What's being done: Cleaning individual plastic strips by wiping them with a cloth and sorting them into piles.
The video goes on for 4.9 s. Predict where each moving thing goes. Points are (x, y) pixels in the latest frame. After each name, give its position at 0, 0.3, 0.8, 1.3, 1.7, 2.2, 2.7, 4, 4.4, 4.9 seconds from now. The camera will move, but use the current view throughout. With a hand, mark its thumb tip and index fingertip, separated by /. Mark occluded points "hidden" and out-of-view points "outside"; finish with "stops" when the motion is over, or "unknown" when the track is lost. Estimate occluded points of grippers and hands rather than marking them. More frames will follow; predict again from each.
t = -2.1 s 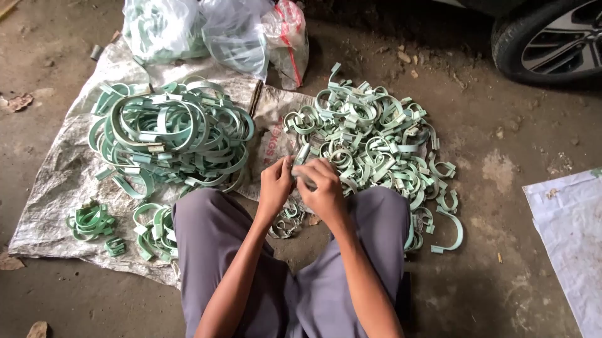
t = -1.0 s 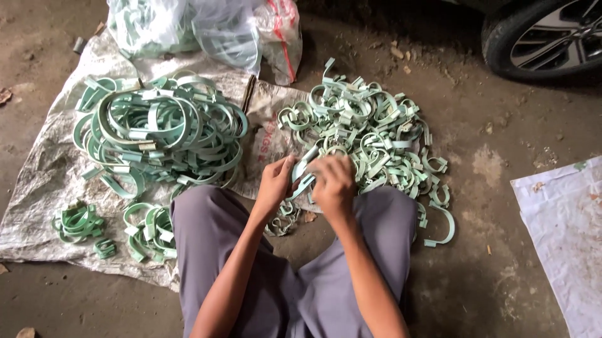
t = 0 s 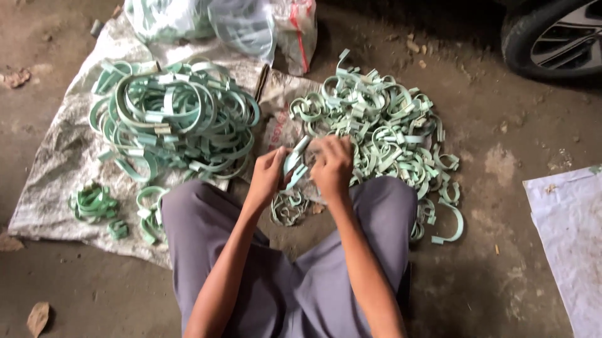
left hand: (283, 150)/(295, 154) (281, 152)/(292, 158) (281, 150)/(293, 160) (285, 152)/(297, 161) (290, 152)/(301, 158) (288, 153)/(298, 162) (289, 150)/(297, 163) (285, 156)/(290, 171) (287, 153)/(293, 170) (293, 156)/(305, 157)
right hand: (325, 146)/(312, 148) (314, 157)/(300, 165) (315, 156)/(299, 164) (318, 158)/(302, 165) (328, 151)/(317, 153) (324, 154)/(312, 155) (323, 154)/(311, 154) (312, 167)/(297, 167) (315, 163)/(301, 165) (318, 159)/(314, 152)

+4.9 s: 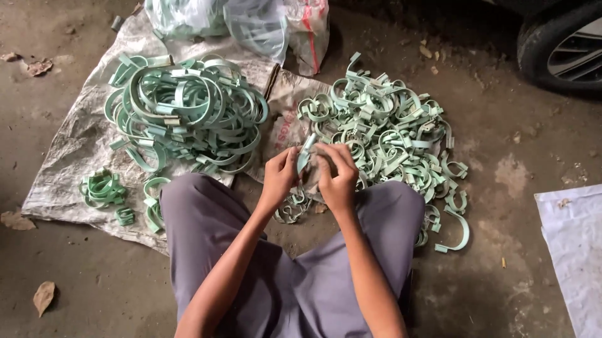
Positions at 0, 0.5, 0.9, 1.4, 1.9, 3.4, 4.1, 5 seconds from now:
large mint-green U-shaped plastic strip: (304, 158) (307, 156) (308, 160) (308, 171) (259, 171) (258, 173) (259, 173) (265, 169)
brown-grey wiping cloth: (318, 173) (314, 170) (328, 180) (339, 168) (315, 182) (312, 175) (313, 177) (327, 172)
left hand: (296, 150)/(308, 152) (296, 154)/(306, 151) (298, 152)/(312, 150) (318, 176)/(318, 161) (301, 184)/(298, 178) (299, 186)/(294, 181) (297, 185)/(294, 184) (300, 184)/(297, 177)
right hand: (320, 153)/(316, 146) (310, 158)/(307, 157) (331, 163)/(324, 158) (352, 150)/(352, 138) (323, 167)/(318, 164) (320, 175)/(310, 175) (319, 179)/(311, 176) (334, 164)/(327, 156)

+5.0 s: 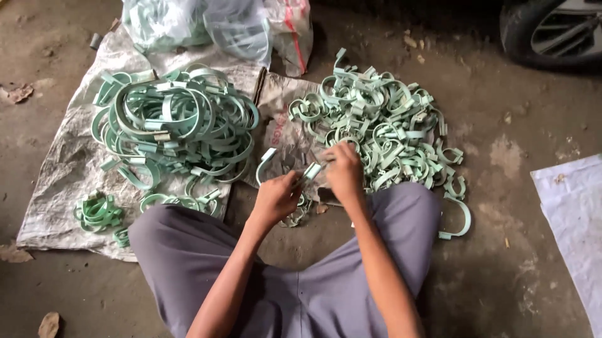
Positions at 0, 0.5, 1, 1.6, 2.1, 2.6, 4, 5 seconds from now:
large mint-green U-shaped plastic strip: (263, 176) (292, 175) (297, 179) (305, 198) (302, 222) (306, 205) (296, 170) (290, 171)
brown-grey wiping cloth: (325, 173) (329, 173) (324, 180) (343, 171) (321, 185) (330, 183) (341, 144) (325, 154)
left hand: (300, 187)/(297, 181) (297, 183)/(299, 172) (301, 186)/(303, 176) (291, 182)/(298, 179) (288, 198)/(296, 199) (297, 185)/(302, 184) (264, 141)/(269, 134) (259, 139)/(267, 133)
right hand: (332, 164)/(325, 157) (335, 156)/(336, 149) (323, 160)/(322, 157) (351, 148)/(352, 141) (327, 182)/(328, 174) (329, 166)/(325, 166) (347, 138)/(349, 131) (340, 141)/(343, 132)

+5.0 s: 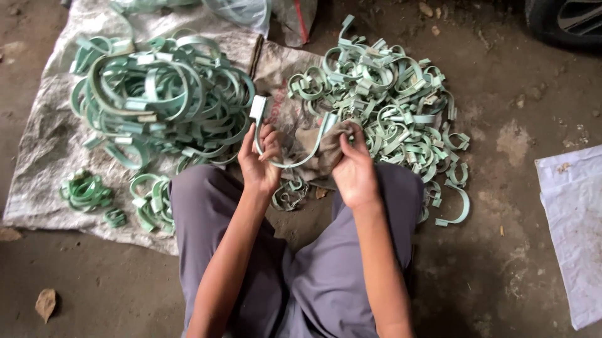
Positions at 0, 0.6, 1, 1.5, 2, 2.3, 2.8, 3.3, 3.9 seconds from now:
large mint-green U-shaped plastic strip: (287, 164) (312, 154) (322, 154) (121, 73) (113, 47) (106, 57) (103, 53) stops
brown-grey wiping cloth: (325, 150) (332, 182) (338, 192) (352, 190) (357, 177) (359, 178) (368, 175) (417, 181) (418, 184)
left hand: (253, 128)/(263, 122) (289, 162)/(305, 152) (296, 176)/(297, 156) (123, 95)/(120, 107) (100, 54)/(84, 53) (99, 84)/(90, 86) (231, 162)/(236, 159) (238, 174)/(252, 159) (257, 119)/(270, 120)
right hand: (343, 136)/(347, 126) (363, 159)/(365, 146) (381, 170)/(385, 156) (396, 165)/(402, 149) (399, 155)/(404, 141) (399, 157)/(403, 143) (408, 151)/(413, 140) (445, 173)/(455, 162) (455, 208)/(459, 193)

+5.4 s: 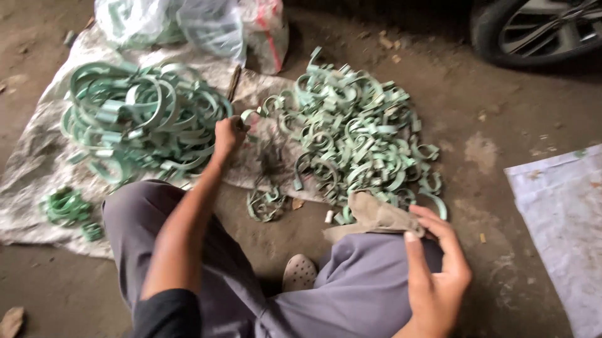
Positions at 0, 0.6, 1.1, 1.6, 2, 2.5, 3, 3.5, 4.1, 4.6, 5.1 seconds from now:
brown-grey wiping cloth: (376, 218) (314, 147) (286, 173) (291, 154) (278, 151) (272, 152) (266, 156) (282, 158) (292, 183) (276, 193) (267, 171)
small pale-green curved plastic strip: (250, 116) (257, 117) (263, 139) (271, 133) (261, 131) (264, 135) (262, 135) (273, 138) (275, 145) (269, 142) (262, 140)
left hand: (248, 132)/(241, 132) (258, 141)/(252, 126) (251, 158)/(246, 136) (262, 154)/(249, 133) (254, 149)/(244, 132) (251, 149)/(243, 135) (247, 146)/(243, 132) (257, 153)/(254, 139) (267, 178)/(260, 162) (259, 167)/(247, 141) (258, 153)/(249, 137)
right hand: (413, 232)/(415, 223) (326, 140)/(331, 129) (318, 134)/(319, 124) (298, 127)/(302, 125) (291, 125)/(289, 123) (275, 124)/(273, 128) (270, 126)/(269, 132) (288, 132)/(288, 136) (298, 145)/(298, 145) (283, 148)/(284, 149) (274, 141)/(273, 142)

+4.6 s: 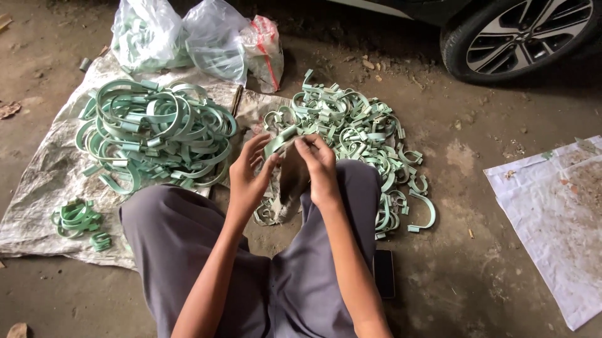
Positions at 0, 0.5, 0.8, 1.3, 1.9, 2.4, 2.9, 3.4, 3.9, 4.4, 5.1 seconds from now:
brown-grey wiping cloth: (290, 178) (281, 161) (276, 164) (279, 168) (282, 172) (297, 167) (307, 161) (295, 161) (299, 168) (296, 164) (293, 166)
small pale-green curved plastic strip: (279, 141) (271, 137) (269, 140) (267, 143) (274, 143) (288, 141) (297, 134) (289, 134) stops
left hand: (277, 154)/(267, 133) (273, 146)/(266, 132) (271, 148)/(266, 133) (272, 150)/(267, 135) (272, 153)/(267, 138) (288, 151)/(284, 136) (300, 144)/(295, 130) (290, 143)/(286, 129) stops
right hand: (295, 140)/(295, 141) (287, 136)/(285, 138) (275, 139)/(275, 145) (280, 141)/(280, 147) (283, 141)/(287, 144) (301, 144)/(301, 140) (315, 135)/(313, 138) (301, 135)/(300, 139) (305, 137)/(305, 140) stops

